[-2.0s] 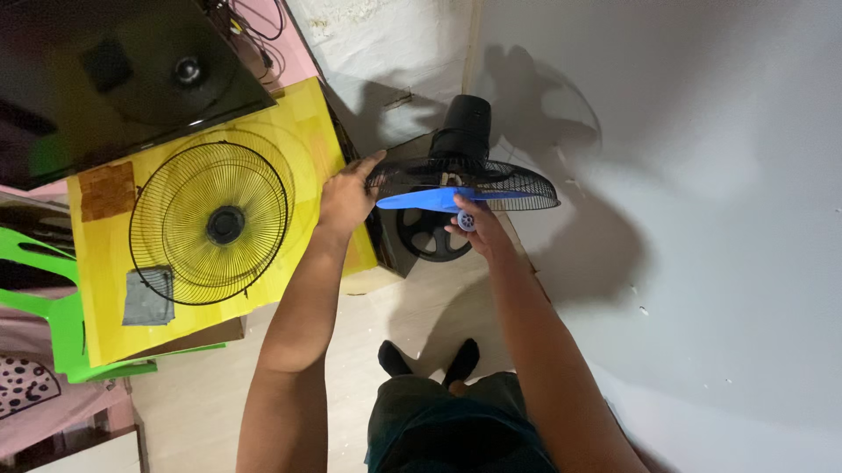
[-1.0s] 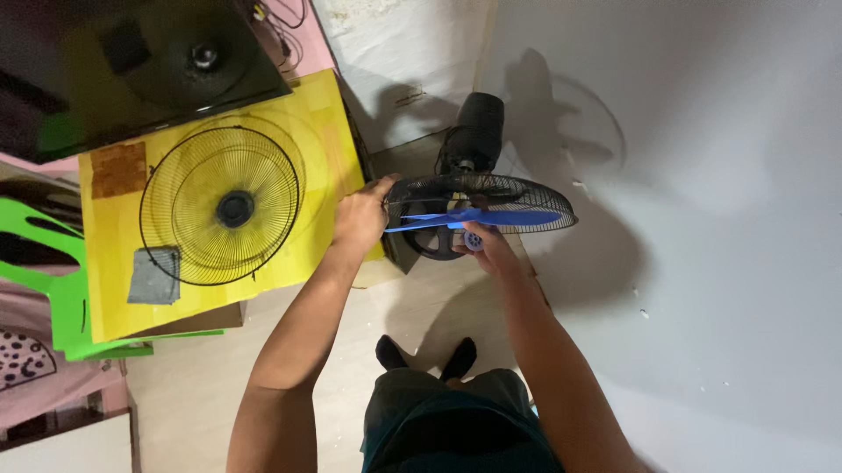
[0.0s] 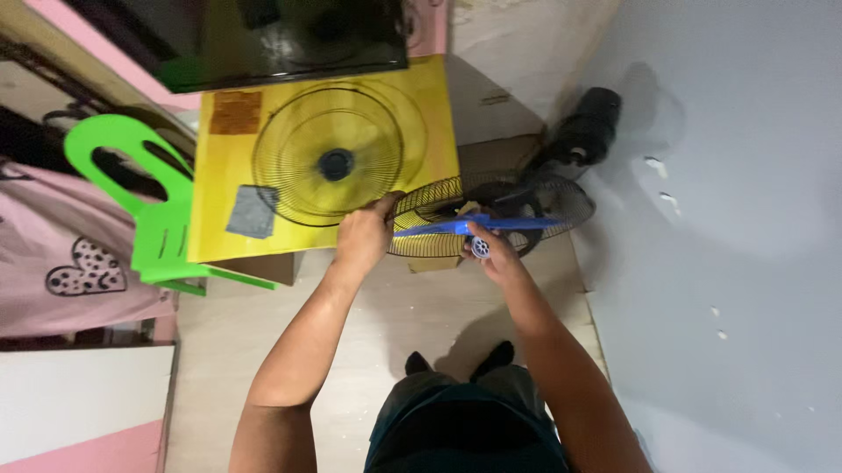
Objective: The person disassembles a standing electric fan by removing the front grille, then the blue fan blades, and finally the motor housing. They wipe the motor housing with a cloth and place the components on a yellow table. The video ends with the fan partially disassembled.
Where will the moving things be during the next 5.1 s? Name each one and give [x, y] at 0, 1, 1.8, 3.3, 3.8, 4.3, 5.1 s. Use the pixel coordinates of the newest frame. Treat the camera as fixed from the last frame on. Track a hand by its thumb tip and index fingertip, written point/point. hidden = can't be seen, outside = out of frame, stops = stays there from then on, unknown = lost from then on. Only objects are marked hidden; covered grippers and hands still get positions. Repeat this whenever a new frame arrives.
black wire rear fan grille: [489, 213] [334, 147] [323, 156] [335, 168] [336, 172] [332, 166] [314, 152]
blue three-blade fan propeller: [468, 227] [331, 153] [318, 152] [337, 169] [340, 172] [333, 160] [320, 158]
small white blade cap: [480, 247] [359, 170] [342, 164] [357, 183] hidden hidden [352, 171]
left hand: [390, 217]/[402, 193] [239, 166]/[243, 168] [239, 171]/[250, 177] [244, 175]/[245, 177] [249, 187]/[243, 182] [252, 189]/[233, 179] [272, 167]/[260, 151]
right hand: [473, 227]/[475, 224] [314, 141]/[322, 154] [292, 129]/[315, 146] [319, 146]/[335, 161] [326, 158]/[352, 158] [334, 170]/[335, 150] [346, 180]/[331, 157]

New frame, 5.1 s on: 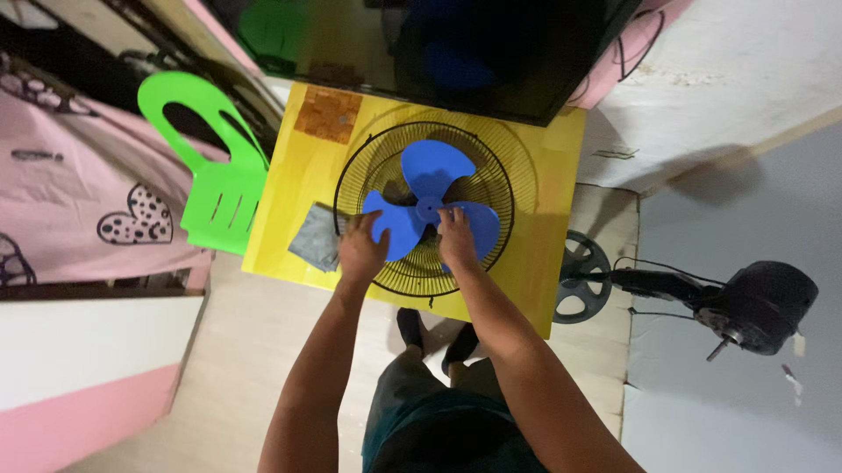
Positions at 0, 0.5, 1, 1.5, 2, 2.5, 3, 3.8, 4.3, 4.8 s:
gray cleaning cloth: [317, 236] [322, 228] [327, 235] [300, 245] [526, 255] outside [806, 368] outside [825, 344] [813, 354]
black fan power cord: [663, 314] [663, 314] [663, 314] [663, 314] hidden hidden hidden [814, 303] [804, 267] [797, 296]
left hand: [388, 230]/[379, 209] [326, 225]/[321, 223] [333, 261]/[325, 249] [287, 235]/[285, 228] [507, 265]/[506, 246] [826, 401]/outside [787, 314]/[799, 305] [803, 307]/[806, 298] [811, 284]/[805, 272] [817, 326]/[814, 319]
right hand: [449, 238]/[439, 208] [439, 236]/[442, 217] [447, 246]/[451, 234] [472, 258]/[480, 241] [578, 312]/[580, 274] outside/[825, 322] [841, 351]/[832, 336] outside [841, 306]/[826, 318] outside/[818, 339]

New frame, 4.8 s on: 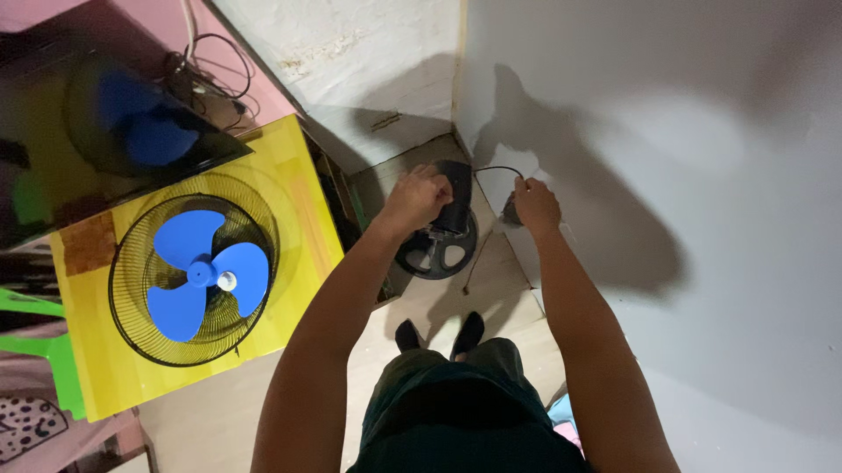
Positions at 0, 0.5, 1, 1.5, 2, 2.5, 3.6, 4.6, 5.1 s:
gray cleaning cloth: [512, 210] [493, 216] [476, 205] [482, 201] [515, 226] [513, 215] [416, 177] [407, 188] [408, 187]
black fan stand with motor housing: [451, 197] [451, 197] [451, 197] [451, 197] [451, 197] [451, 197] [414, 208] [406, 210] [420, 203]
black fan power cord: [507, 168] [483, 181] [467, 170] [476, 150] [498, 178] [494, 179] [478, 250] stops
left hand: [448, 198]/[445, 194] [446, 184]/[444, 179] [448, 166]/[442, 161] [406, 183]/[408, 166] [389, 208]/[389, 200] [386, 210]/[386, 203] [433, 224]/[399, 201] [389, 212]/[370, 184] [399, 192]/[390, 179]
right hand: [519, 181]/[521, 194] [489, 189]/[485, 182] [467, 178]/[472, 169] [486, 174]/[490, 169] [516, 207]/[520, 207] [515, 191]/[530, 188] [424, 195]/[420, 176] [421, 202]/[415, 179] [420, 216]/[447, 186]

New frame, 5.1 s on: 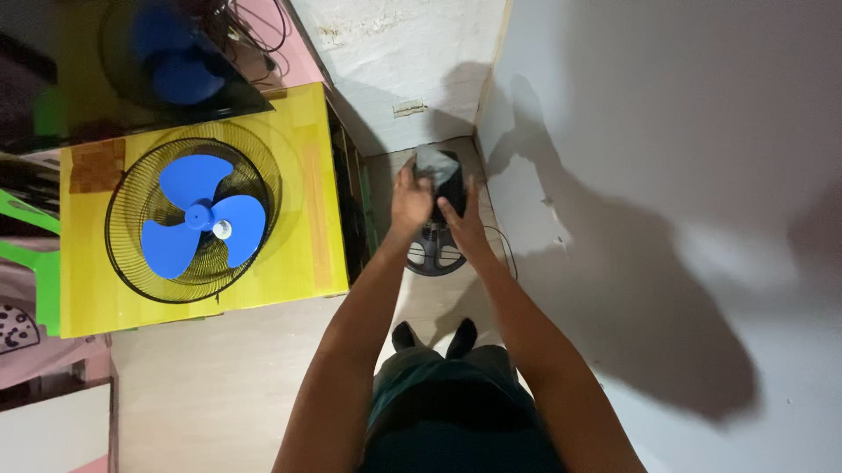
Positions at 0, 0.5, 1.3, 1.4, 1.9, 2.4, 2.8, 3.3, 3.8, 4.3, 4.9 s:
gray cleaning cloth: [435, 169] [434, 174] [456, 149] [453, 155] [408, 188] [444, 171] [448, 175] [459, 207] [418, 152] [456, 158] [447, 181]
left hand: [427, 172]/[419, 159] [425, 188]/[418, 167] [455, 147]/[448, 139] [452, 152]/[450, 138] [403, 186]/[415, 184] [465, 205]/[453, 174] [449, 211]/[436, 161] [418, 198]/[400, 184] [424, 195]/[406, 179] [421, 193]/[404, 177] [420, 188]/[405, 162]
right hand: [442, 200]/[472, 176] [439, 198]/[461, 178] [439, 199]/[460, 180] [440, 199]/[461, 179] [445, 200]/[467, 180] [475, 194]/[456, 189] [450, 199]/[456, 174] [464, 192]/[444, 191] [417, 158]/[420, 143] [462, 157]/[456, 152] [451, 198]/[455, 180]

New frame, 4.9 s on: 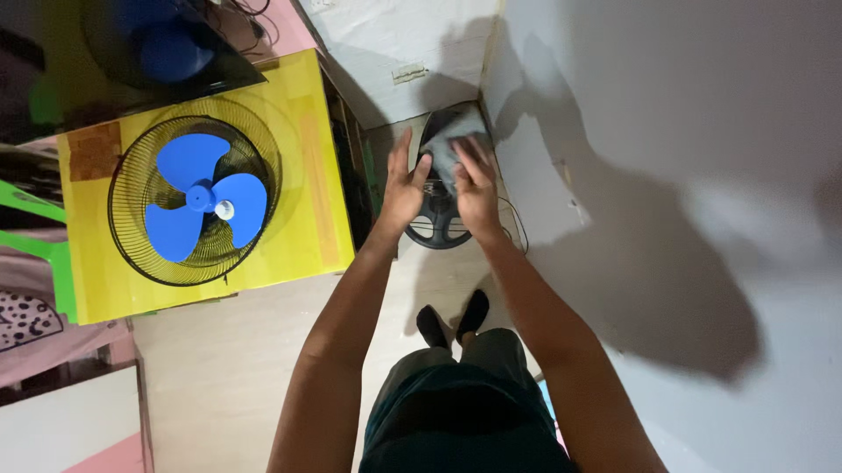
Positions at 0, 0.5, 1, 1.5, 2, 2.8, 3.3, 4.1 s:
gray cleaning cloth: [454, 148] [454, 154] [397, 193] [423, 195] [421, 196] [407, 181] [410, 193] [426, 209]
left hand: [426, 158]/[408, 131] [440, 160]/[437, 152] [410, 198]/[414, 191] [434, 190]/[438, 190] [426, 196]/[431, 190] [418, 191]/[411, 190] [420, 197]/[410, 192] [426, 209]/[434, 203]
right hand: [459, 167]/[463, 147] [485, 158]/[492, 138] [454, 175]/[472, 152] [455, 171]/[468, 148] [454, 170]/[466, 145] [455, 169]/[467, 146] stops

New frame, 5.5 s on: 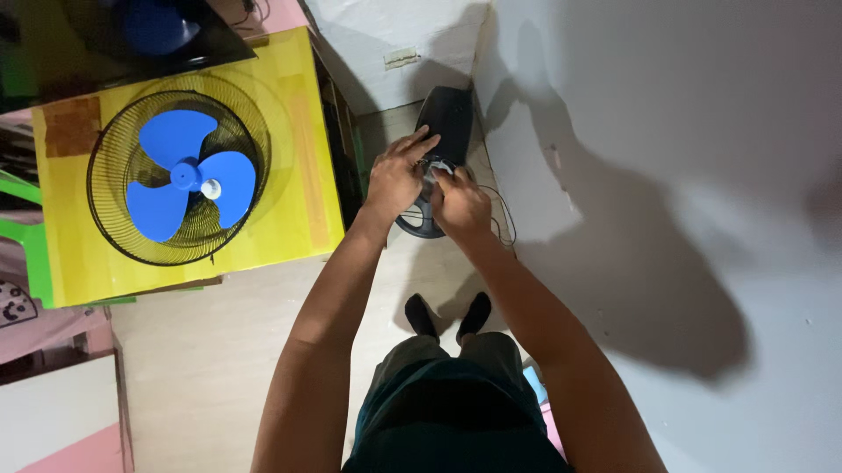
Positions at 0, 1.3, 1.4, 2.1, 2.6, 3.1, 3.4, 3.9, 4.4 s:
gray cleaning cloth: [438, 173] [448, 187] [443, 189] [470, 137] [458, 159] [430, 208] [390, 181] hidden hidden
black fan stand with motor housing: [445, 127] [442, 124] [442, 123] [432, 126] [420, 137] [426, 141] [425, 139] [421, 135] [426, 130]
left hand: [415, 167]/[438, 135] [412, 172]/[435, 132] [412, 171]/[436, 131] [402, 184]/[401, 169] [408, 186]/[410, 181] [415, 198]/[412, 191] [414, 184]/[403, 174] [404, 156]/[400, 142] [411, 183]/[407, 171]
right hand: [438, 189]/[436, 170] [442, 187]/[450, 180] [435, 187]/[445, 174] [466, 149]/[463, 135] [437, 157]/[434, 150] [436, 189]/[436, 179] [439, 177]/[433, 162] [434, 171]/[441, 151] [435, 181]/[437, 176]

